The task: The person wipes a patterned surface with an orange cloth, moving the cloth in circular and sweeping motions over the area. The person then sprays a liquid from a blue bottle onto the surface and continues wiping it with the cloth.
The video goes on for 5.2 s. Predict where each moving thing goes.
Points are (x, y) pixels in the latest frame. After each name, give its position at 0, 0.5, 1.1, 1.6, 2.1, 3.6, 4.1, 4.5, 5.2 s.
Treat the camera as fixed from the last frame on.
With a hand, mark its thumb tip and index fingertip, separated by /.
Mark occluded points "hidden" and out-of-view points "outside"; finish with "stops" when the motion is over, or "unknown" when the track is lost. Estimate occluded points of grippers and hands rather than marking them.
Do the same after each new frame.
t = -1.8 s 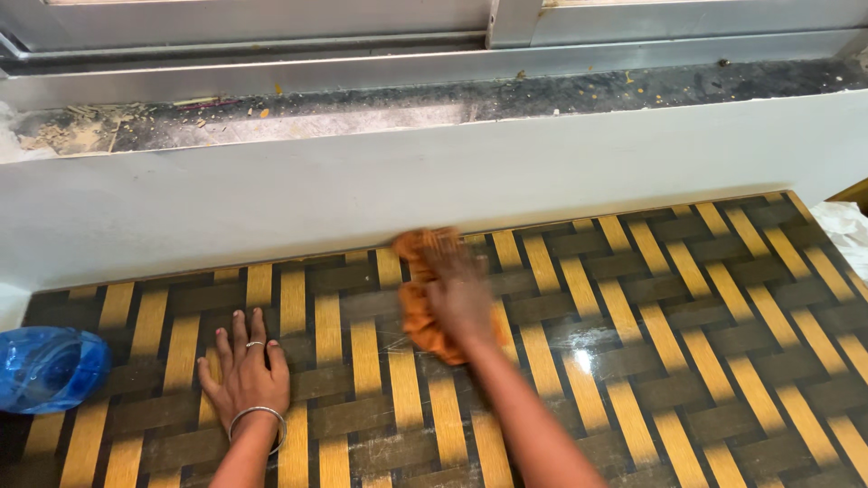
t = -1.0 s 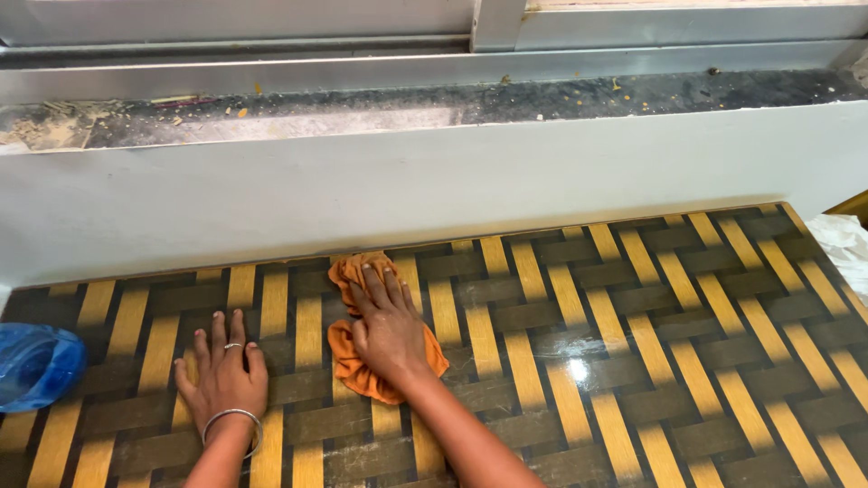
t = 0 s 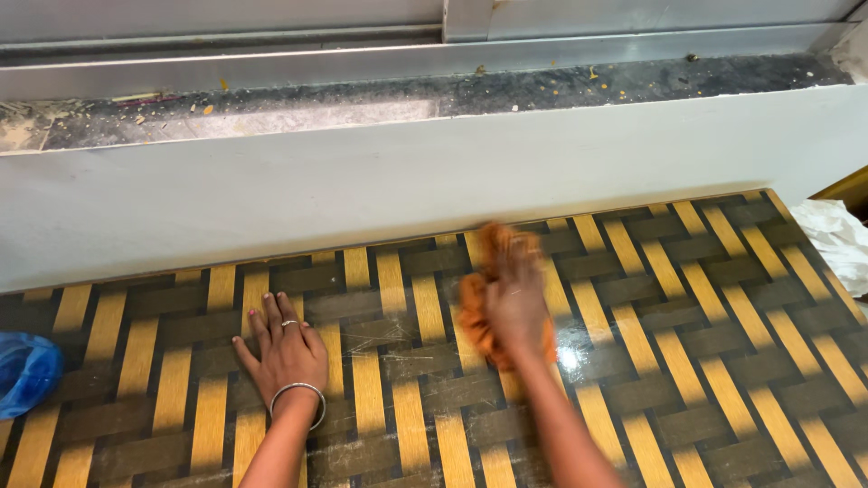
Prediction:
orange cloth: (503, 298) (447, 343) (591, 281) (465, 311) (624, 263) (600, 281) (616, 277) (705, 246) (645, 272)
left hand: (302, 326)/(276, 293) (301, 326)/(278, 295) (366, 316)/(347, 282) (368, 314)/(349, 281) (369, 314)/(349, 280) (463, 314)/(448, 275) (519, 308)/(505, 271) stops
right hand: (495, 280)/(505, 238) (439, 328)/(426, 280) (591, 259)/(602, 226) (452, 299)/(442, 263) (625, 245)/(624, 219) (588, 265)/(590, 227) (605, 263)/(599, 222) (706, 231)/(716, 202) (591, 285)/(599, 243)

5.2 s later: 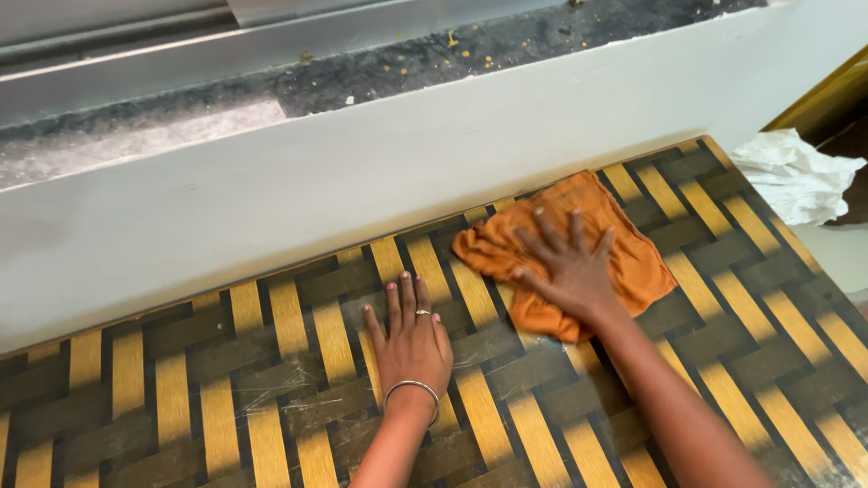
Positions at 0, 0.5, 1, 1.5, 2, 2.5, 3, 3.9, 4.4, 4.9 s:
orange cloth: (570, 255) (679, 204) (569, 251) (678, 196) (598, 236) (688, 187) (732, 222) (622, 286) (502, 289) (653, 299)
left hand: (433, 318)/(415, 278) (431, 313)/(411, 272) (430, 315)/(411, 273) (432, 310)/(412, 269) (431, 313)/(411, 272) (431, 310)/(411, 268) (432, 308)/(412, 267) (433, 312)/(414, 271) (412, 320)/(398, 278) (301, 383)/(289, 338)
right hand: (516, 277)/(521, 228) (643, 190)/(668, 158) (514, 267)/(514, 219) (647, 179)/(668, 146) (554, 233)/(547, 197) (665, 168)/(673, 139) (718, 192)/(744, 173) (586, 262)/(610, 224) (470, 281)/(470, 235) (623, 272)/(647, 242)

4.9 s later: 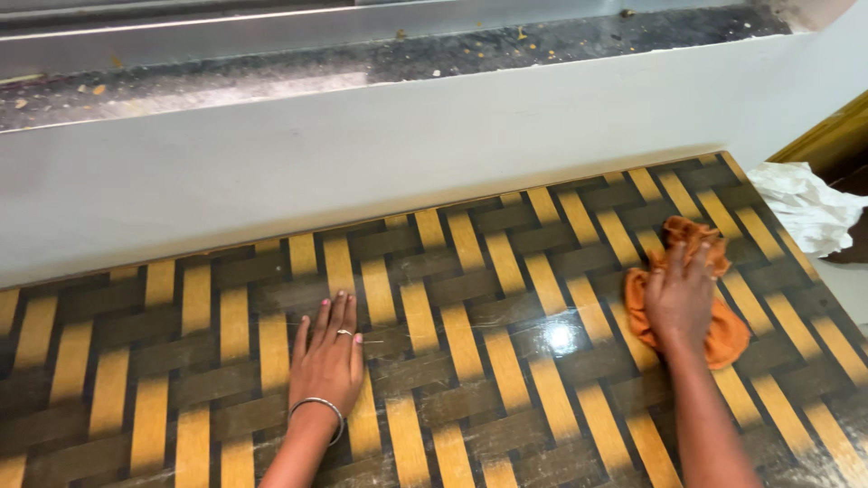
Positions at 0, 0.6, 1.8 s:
orange cloth: (685, 294) (379, 313) (327, 310)
left hand: (355, 337)/(346, 296) (317, 335)/(285, 305) (269, 356)/(234, 325)
right hand: (657, 266)/(683, 240) (334, 319)/(333, 268) (283, 312)/(282, 266)

